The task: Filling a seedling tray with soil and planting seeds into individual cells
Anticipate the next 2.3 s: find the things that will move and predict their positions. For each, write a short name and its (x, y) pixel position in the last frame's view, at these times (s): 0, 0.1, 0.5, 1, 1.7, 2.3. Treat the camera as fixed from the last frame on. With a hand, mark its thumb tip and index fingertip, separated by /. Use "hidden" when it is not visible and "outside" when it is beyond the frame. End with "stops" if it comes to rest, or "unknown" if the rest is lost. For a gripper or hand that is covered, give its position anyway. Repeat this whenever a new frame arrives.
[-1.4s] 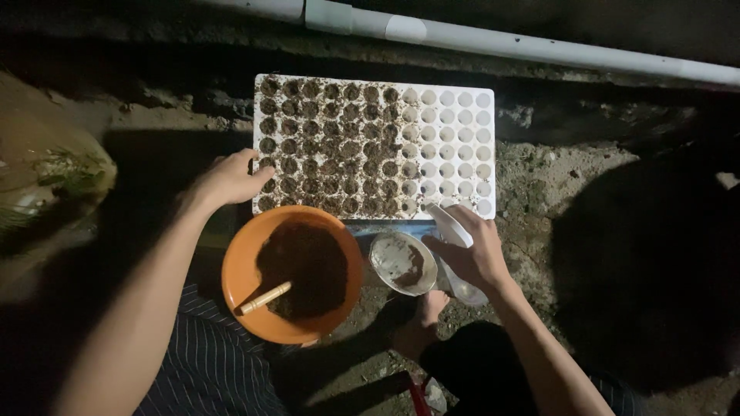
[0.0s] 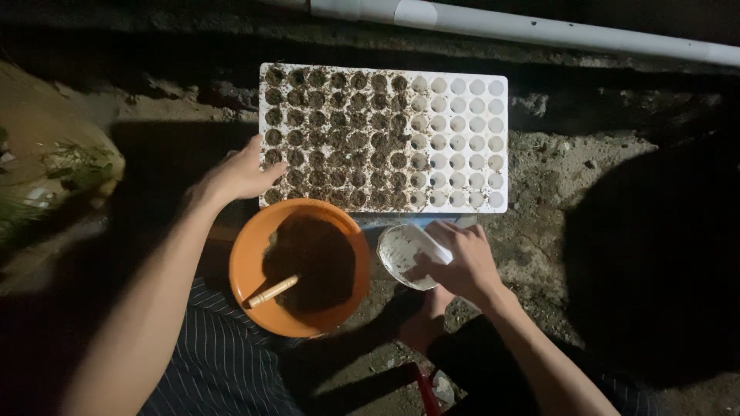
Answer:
clear spray bottle with white trigger head: (445, 257) (446, 254) (443, 247) (444, 204) (399, 192) (563, 220)
left hand: (285, 164)/(258, 139) (286, 163)/(259, 138) (283, 165)/(257, 143) (282, 166)/(262, 142) (283, 169)/(262, 139) (283, 179)/(269, 158)
right hand: (422, 258)/(427, 243) (429, 251)/(437, 241) (424, 246)/(428, 225) (436, 200)/(445, 191) (381, 198)/(389, 174) (570, 184)/(579, 194)

